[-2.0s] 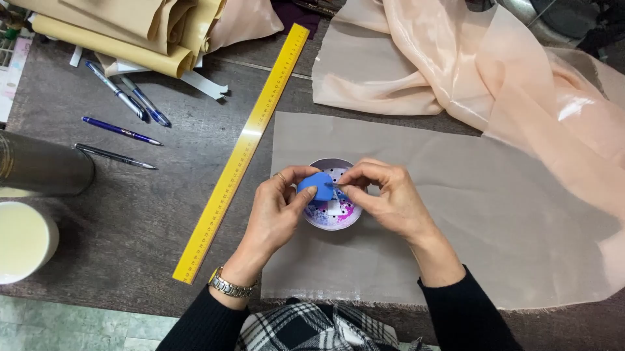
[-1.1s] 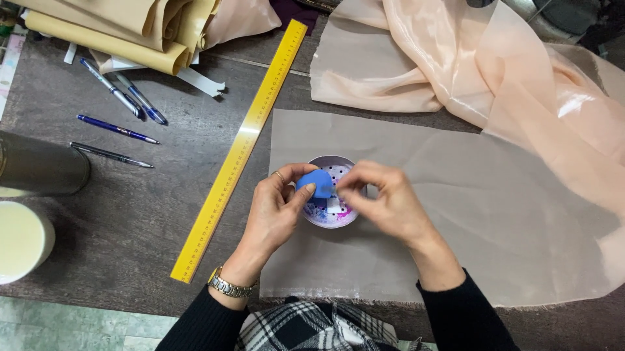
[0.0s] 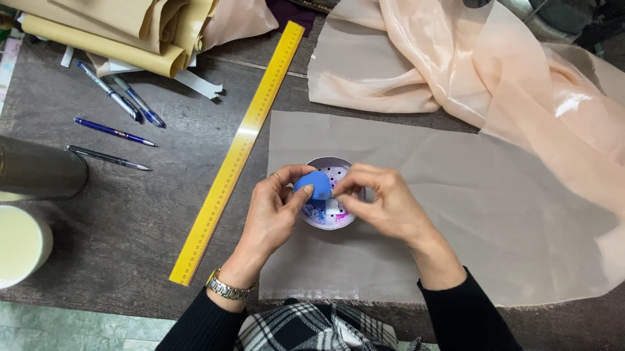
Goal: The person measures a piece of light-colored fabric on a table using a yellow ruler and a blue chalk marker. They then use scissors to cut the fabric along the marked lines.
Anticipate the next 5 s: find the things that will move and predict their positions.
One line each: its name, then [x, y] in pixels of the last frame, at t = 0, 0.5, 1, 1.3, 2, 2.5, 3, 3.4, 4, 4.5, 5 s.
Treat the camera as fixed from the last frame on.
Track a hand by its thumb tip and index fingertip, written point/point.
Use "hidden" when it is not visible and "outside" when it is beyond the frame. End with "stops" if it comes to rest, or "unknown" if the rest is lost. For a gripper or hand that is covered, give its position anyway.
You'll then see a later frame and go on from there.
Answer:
blue tailor's chalk: [313, 185] [313, 186] [315, 185] [310, 181] [319, 187] [318, 190] [319, 193] [316, 198] stops
small metal razor blade: [330, 195] [327, 197] [329, 201] [355, 176] [353, 190] [319, 214] [320, 215] [339, 197] [335, 203] [331, 210] [324, 218]
left hand: [307, 191]/[312, 174] [308, 191]/[313, 174] [309, 192]/[313, 174] [310, 189]/[329, 175] [319, 188]/[322, 184] [319, 184]/[321, 188] [319, 188]/[323, 191] stops
right hand: [339, 200]/[331, 194] [337, 201]/[331, 194] [340, 204]/[331, 200] [361, 188]/[359, 169] [362, 193]/[358, 195] [329, 219]/[324, 222] [330, 219]/[325, 222] [349, 203]/[345, 206] [346, 209]/[341, 210] [341, 214]/[335, 217] [334, 221]/[329, 222]

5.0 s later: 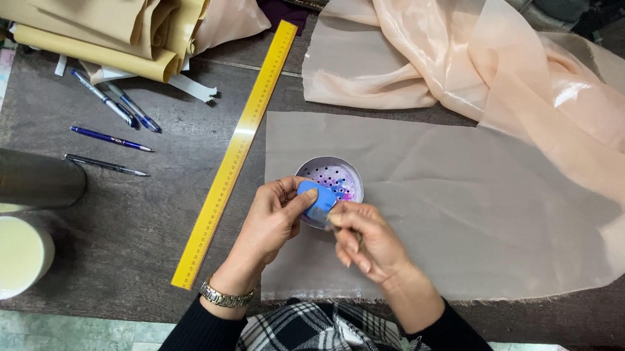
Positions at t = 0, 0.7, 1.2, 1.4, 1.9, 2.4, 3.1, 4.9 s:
small metal razor blade: [322, 217] [327, 211] [330, 207] [329, 210] [331, 202] [342, 192] [340, 186] hidden
tin can with perforated lid: [329, 191] [329, 191] [329, 191] [329, 191] [329, 191] [329, 191] [329, 191] outside
right hand: [332, 220]/[327, 221] [339, 214]/[333, 216] [342, 208]/[338, 212] [339, 211]/[337, 214] [342, 204]/[340, 208] [352, 195]/[351, 200] [351, 192]/[348, 197] [616, 63]/outside

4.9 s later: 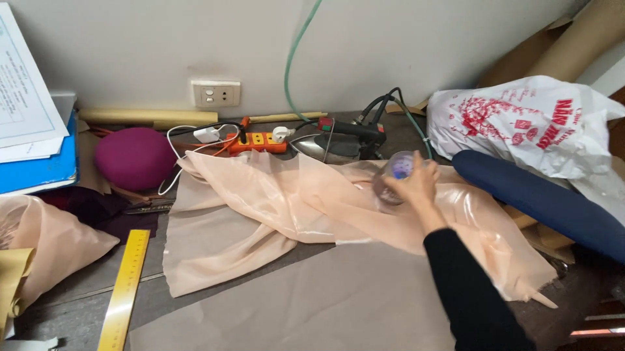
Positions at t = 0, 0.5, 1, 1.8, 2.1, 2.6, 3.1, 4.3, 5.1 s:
blue tailor's chalk: hidden hidden outside [325, 327] [320, 343] [250, 289] [210, 229] [200, 252] [200, 252]
yellow ruler: [122, 297] [122, 297] [122, 297] outside outside outside outside outside outside
right hand: [381, 183]/[416, 154] [371, 178]/[400, 157] outside [337, 323]/[339, 322] [332, 336]/[333, 334] [262, 276]/[264, 276] [221, 218]/[224, 218] outside outside/[145, 343]

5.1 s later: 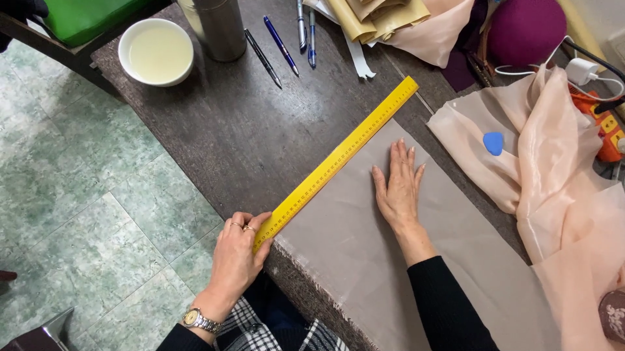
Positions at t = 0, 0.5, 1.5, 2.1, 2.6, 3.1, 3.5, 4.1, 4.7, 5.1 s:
yellow ruler: [330, 167] [330, 166] [317, 176] [317, 176] [317, 176] [317, 176] [317, 176] [317, 183] [332, 174] [334, 174]
left hand: [270, 241]/[267, 213] [268, 239]/[264, 212] [342, 275]/[345, 233] [339, 270]/[340, 228] [340, 264]/[337, 220] [346, 259]/[341, 216] [321, 246]/[319, 212] [292, 241]/[292, 213] [273, 248]/[270, 219] [256, 248]/[256, 222]
right hand: [375, 168]/[395, 143] [378, 168]/[397, 144] [367, 173]/[385, 147] [367, 172]/[384, 146] [366, 171]/[383, 145] [387, 165]/[395, 145] [417, 160]/[406, 154] [413, 146]/[400, 142] [421, 133]/[405, 130] [433, 142]/[416, 137]

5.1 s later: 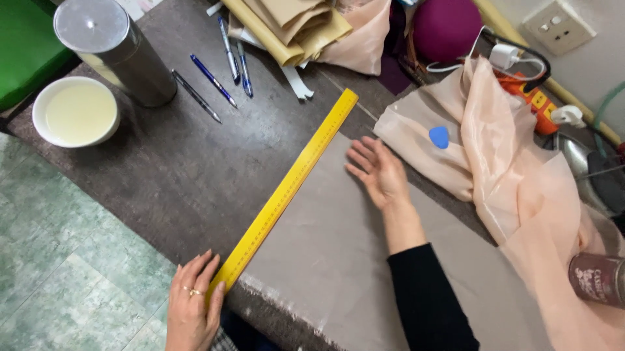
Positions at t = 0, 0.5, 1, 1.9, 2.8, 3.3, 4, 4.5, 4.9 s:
left hand: [221, 284]/[216, 258] [213, 285]/[210, 259] [204, 289]/[195, 264] [299, 246]/[303, 212] [299, 247]/[303, 212] [219, 260]/[218, 250] [228, 285]/[222, 261] stops
right hand: [377, 143]/[363, 140] [364, 178]/[348, 174] [447, 245]/[435, 238] outside outside outside outside/[397, 343] outside/[403, 350] outside

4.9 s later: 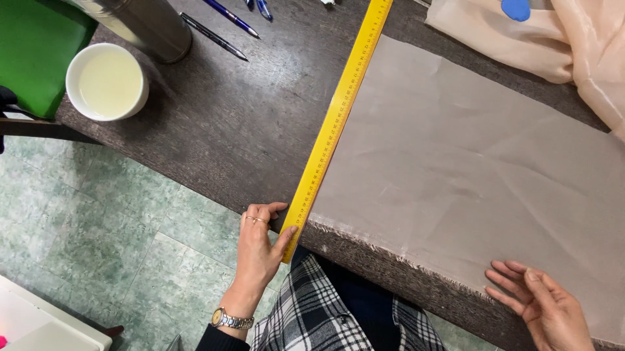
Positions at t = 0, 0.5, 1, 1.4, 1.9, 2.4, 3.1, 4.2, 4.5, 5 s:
yellow ruler: [337, 117] [335, 118] [337, 114] [336, 123] [337, 123] [332, 131] stops
left hand: [294, 226]/[284, 207] [294, 226]/[284, 206] [294, 226]/[285, 207] [296, 226]/[289, 201] [295, 227]/[289, 199] [301, 190]/[335, 130] [307, 178]/[343, 121] [316, 161]/[342, 121] [318, 155]/[342, 120] [306, 154]/[338, 117]
right hand: [529, 271]/[505, 266] [539, 274]/[514, 269] [535, 266]/[511, 261] [512, 245]/[492, 237] [379, 181]/[366, 172] [376, 169]/[364, 162] [360, 181]/[348, 175] [360, 170]/[350, 165] [353, 164]/[343, 161] [362, 140]/[353, 138]

